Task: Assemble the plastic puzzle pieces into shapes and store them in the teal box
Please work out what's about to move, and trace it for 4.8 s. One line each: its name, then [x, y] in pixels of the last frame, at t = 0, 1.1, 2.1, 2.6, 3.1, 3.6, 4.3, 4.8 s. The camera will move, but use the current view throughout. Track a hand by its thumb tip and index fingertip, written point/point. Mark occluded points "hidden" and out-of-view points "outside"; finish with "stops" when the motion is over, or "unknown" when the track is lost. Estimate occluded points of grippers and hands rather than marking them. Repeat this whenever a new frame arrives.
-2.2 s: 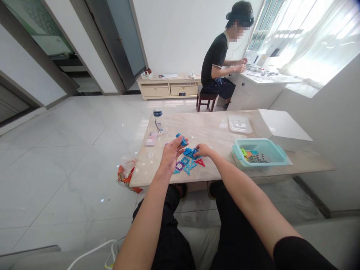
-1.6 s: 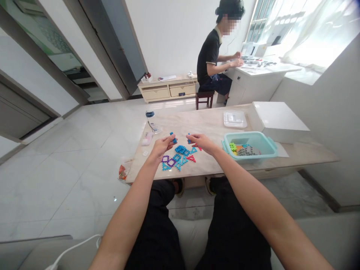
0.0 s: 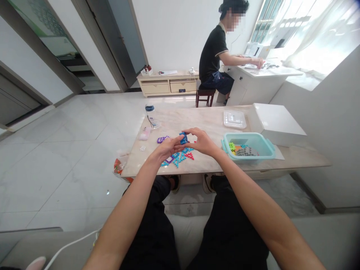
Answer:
stack of blue square puzzle pieces: [183, 138] [183, 141] [167, 130] [165, 130] [165, 133] [166, 134] [182, 138] [186, 141]
blue square puzzle piece: hidden hidden [176, 146] [175, 144] [174, 138] [174, 129] hidden hidden
left hand: [184, 136]/[185, 140] [185, 140]/[188, 141] [168, 125]/[170, 130] [171, 130]/[170, 129] [170, 132]/[170, 131] [169, 131]/[170, 133] [185, 135]/[185, 138] [188, 138]/[188, 142]
right hand: [184, 145]/[181, 133] [182, 148]/[180, 136] [194, 144]/[193, 141] [181, 147]/[178, 141] unknown

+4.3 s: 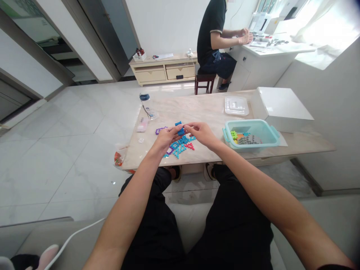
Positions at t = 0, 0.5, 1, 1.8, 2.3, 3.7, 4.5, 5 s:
left hand: [183, 125]/[183, 128] [186, 128]/[187, 132] stops
right hand: [184, 128]/[183, 128] [183, 140]/[180, 125] stops

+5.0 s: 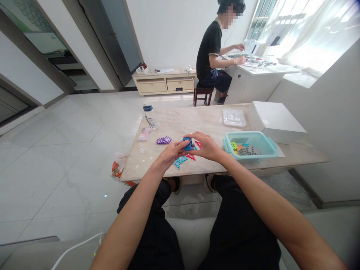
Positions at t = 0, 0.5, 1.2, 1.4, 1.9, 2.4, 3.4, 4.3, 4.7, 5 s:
stack of blue square puzzle pieces: [187, 143] [187, 144] [187, 143] [187, 144] [187, 144] [164, 131] [158, 133] [185, 138] stops
left hand: [190, 141]/[191, 145] [189, 143]/[190, 146] [191, 142]/[191, 143] [191, 143]/[191, 144] [189, 141]/[189, 142] [164, 127]/[168, 131] [157, 129]/[160, 132] [189, 139]/[188, 138] [187, 140]/[188, 140] [187, 140]/[187, 142]
right hand: [186, 152]/[183, 139] [186, 153]/[182, 140] [185, 153]/[184, 138] [185, 154]/[184, 139] [186, 153]/[183, 136] [192, 147]/[192, 145] [180, 146]/[184, 141] [188, 142]/[187, 136] [186, 142]/[186, 138] [185, 146]/[186, 137]

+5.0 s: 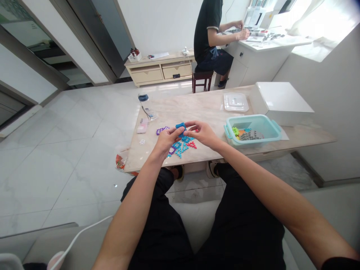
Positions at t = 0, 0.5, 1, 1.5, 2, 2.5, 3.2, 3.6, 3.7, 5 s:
stack of blue square puzzle pieces: [181, 128] [186, 135] [187, 137] [184, 136] stops
left hand: [184, 128]/[185, 130] [189, 132]/[189, 136] [189, 136]/[191, 138] stops
right hand: [182, 135]/[183, 125] [182, 145]/[179, 129] [181, 147]/[177, 133] [181, 146]/[177, 131] [181, 146]/[177, 131] [181, 147]/[177, 132] [179, 145]/[175, 131] stops

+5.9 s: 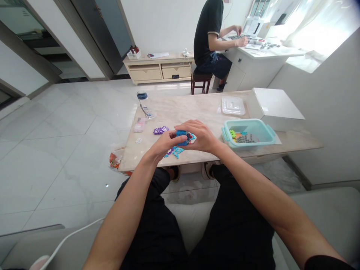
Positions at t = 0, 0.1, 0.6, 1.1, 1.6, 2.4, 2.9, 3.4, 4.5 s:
stack of blue square puzzle pieces: [182, 137] [182, 137] [152, 119] [152, 122] [155, 123] [167, 124] [170, 125] [171, 127] [178, 135]
blue square puzzle piece: hidden hidden [179, 137] [176, 136] [175, 136] [178, 118] hidden hidden hidden
left hand: [186, 138]/[187, 138] [186, 138]/[187, 137] [151, 114]/[157, 116] [152, 117]/[158, 119] [156, 119]/[163, 120] [172, 120]/[173, 123] [174, 122]/[175, 125] [175, 123]/[175, 127] [181, 133]/[183, 135]
right hand: [178, 145]/[173, 131] [178, 147]/[173, 130] [192, 132]/[191, 129] [179, 141]/[179, 136] [180, 139]/[178, 131] [176, 123]/[179, 118] [174, 124]/[174, 122] [174, 128]/[175, 125] [174, 146]/[170, 131]

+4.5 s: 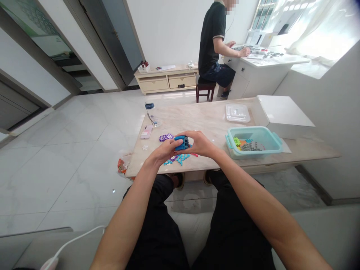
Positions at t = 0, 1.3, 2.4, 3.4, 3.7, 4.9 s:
stack of blue square puzzle pieces: [181, 143] [182, 144] [182, 143] [162, 130] [165, 131] [180, 138]
blue square puzzle piece: hidden hidden hidden [186, 144] [185, 144] [185, 136]
left hand: [184, 141]/[186, 143] [185, 141]/[187, 143] [185, 140]/[187, 140] [163, 125]/[168, 127] [165, 126]/[170, 128] [187, 141]/[182, 134]
right hand: [177, 153]/[174, 139] [177, 152]/[174, 139] [180, 153]/[175, 132] [185, 149]/[188, 144] [185, 149]/[187, 144] [184, 131]/[184, 137]

